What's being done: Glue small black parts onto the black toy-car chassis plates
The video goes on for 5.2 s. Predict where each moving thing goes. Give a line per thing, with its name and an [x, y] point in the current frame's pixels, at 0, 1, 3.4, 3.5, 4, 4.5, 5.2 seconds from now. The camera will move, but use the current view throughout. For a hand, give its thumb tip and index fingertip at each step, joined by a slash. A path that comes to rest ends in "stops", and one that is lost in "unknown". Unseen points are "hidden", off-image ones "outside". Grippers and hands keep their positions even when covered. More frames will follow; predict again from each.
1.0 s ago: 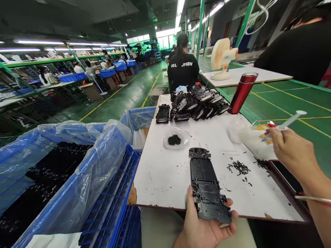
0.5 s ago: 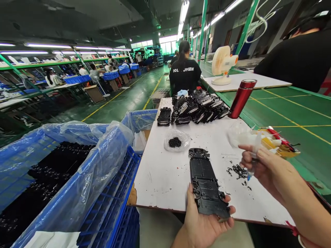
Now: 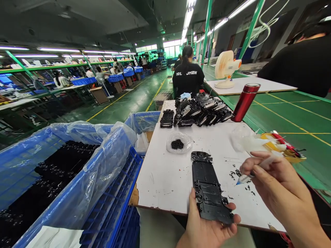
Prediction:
black toy-car chassis plate: [208, 187] [209, 182] [213, 183] [218, 183] [229, 181] [229, 179] [228, 179]
glue syringe with blue tip: [259, 167] [235, 213] [307, 216] [309, 214] [314, 227] [298, 220] [290, 215]
left hand: [192, 187]/[228, 200] [198, 189]/[227, 199] [206, 188]/[224, 192] [209, 187]/[226, 190] [224, 187]/[239, 188] [223, 187]/[238, 186] [224, 187]/[238, 186]
right hand: [253, 167]/[252, 159] outside outside/[320, 231] outside outside outside/[320, 241] outside/[310, 234]

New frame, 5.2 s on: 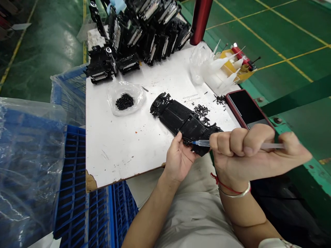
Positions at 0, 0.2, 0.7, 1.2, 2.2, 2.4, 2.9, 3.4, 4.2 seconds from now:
black toy-car chassis plate: [184, 123] [184, 122] [183, 123] [183, 124] [183, 127] [182, 129] [171, 134] [166, 134] [163, 129]
glue syringe with blue tip: [241, 145] [239, 144] [238, 148] [261, 162] [263, 116] [282, 105] [276, 32] [239, 47] [239, 47]
left hand: [181, 132]/[193, 126] [181, 132]/[194, 126] [181, 131]/[195, 124] [180, 131]/[193, 124] [181, 131]/[192, 125] [181, 135]/[190, 128] [182, 159]/[161, 144] [171, 158]/[152, 144] [163, 158]/[151, 139]
right hand: [304, 134]/[255, 157] [299, 130]/[254, 157] [302, 133]/[244, 170] outside/[280, 183] [330, 104]/[307, 113] outside/[323, 98] [282, 16]/[277, 15] [253, 43]/[263, 30] [191, 115]/[191, 116]

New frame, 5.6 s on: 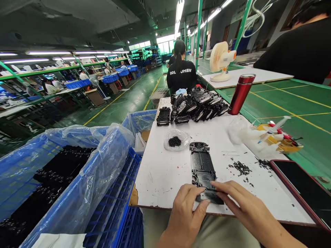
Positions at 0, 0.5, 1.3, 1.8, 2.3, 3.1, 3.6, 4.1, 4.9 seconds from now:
black toy-car chassis plate: [204, 172] [205, 170] [208, 170] [212, 170] [215, 174] [215, 175] [213, 174] [214, 174] [216, 175]
left hand: [204, 201]/[205, 190] [205, 198]/[210, 202] [204, 195]/[209, 194] [221, 186]/[223, 187] [224, 183]/[226, 187] [226, 185]/[225, 188] [225, 186]/[224, 188] [225, 185]/[224, 189] [226, 186]/[231, 190]
right hand: [223, 195]/[210, 183] [222, 210]/[205, 194] [224, 202]/[227, 198] [232, 199]/[230, 197] [237, 201]/[236, 200] [237, 203]/[237, 203] [237, 202]/[235, 202] [238, 201]/[238, 202] [240, 202]/[241, 206]

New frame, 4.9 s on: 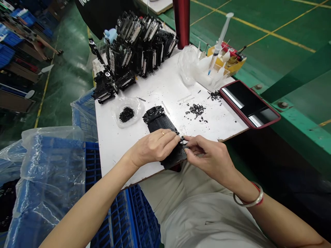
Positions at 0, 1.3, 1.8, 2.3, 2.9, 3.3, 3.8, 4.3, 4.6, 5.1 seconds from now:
black toy-car chassis plate: [163, 134] [163, 136] [158, 148] [152, 151] [151, 152] [145, 155] [142, 150] [141, 153] stops
left hand: [175, 140]/[181, 141] [173, 163]/[163, 146] [156, 172]/[154, 154] [148, 172]/[151, 155] [145, 172]/[149, 157] [133, 166]/[138, 152] [138, 166]/[133, 156] stops
right hand: [190, 147]/[190, 151] [188, 154]/[191, 153] [171, 116]/[169, 116] [121, 116]/[122, 114] [112, 111]/[114, 112] [115, 136]/[114, 138] [130, 158]/[133, 160] [127, 162]/[132, 162] [132, 160]/[136, 159] [130, 160]/[139, 158]

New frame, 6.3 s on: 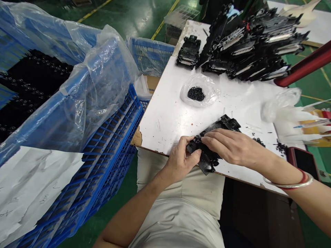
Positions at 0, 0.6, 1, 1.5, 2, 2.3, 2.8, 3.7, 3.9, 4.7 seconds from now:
black toy-car chassis plate: [213, 143] [212, 144] [214, 145] [216, 147] [222, 151] [232, 152] [251, 151] [263, 153] [246, 145] [171, 119]
left hand: [199, 151]/[196, 140] [200, 153]/[197, 142] [195, 143]/[195, 143] [199, 148]/[201, 144] [199, 149]/[201, 145] [201, 153]/[202, 148] [209, 160]/[209, 152] [193, 165]/[190, 151] [180, 177]/[172, 156] [147, 146]/[143, 135]
right hand: [210, 142]/[203, 142] [208, 143]/[206, 146] [211, 146]/[207, 149] [211, 152]/[210, 156] [214, 155]/[210, 152] [240, 174]/[238, 171] [232, 195]/[223, 181] [230, 190]/[219, 179] [214, 179]/[204, 169] [164, 142]/[167, 146]

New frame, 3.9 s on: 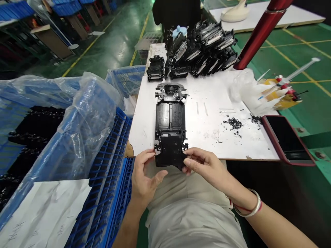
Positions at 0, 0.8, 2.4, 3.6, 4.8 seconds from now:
black toy-car chassis plate: [171, 125] [142, 130] [139, 124] [142, 126] [142, 126]
black toy-car chassis plate: hidden hidden [165, 64] [197, 90] [207, 129]
left hand: [163, 169]/[152, 153] [135, 153]/[131, 146] [130, 144]/[126, 136] unknown
right hand: [183, 159]/[181, 156] [145, 145]/[150, 148] [164, 69]/[163, 67] [218, 111]/[218, 107] [292, 89]/[292, 87]

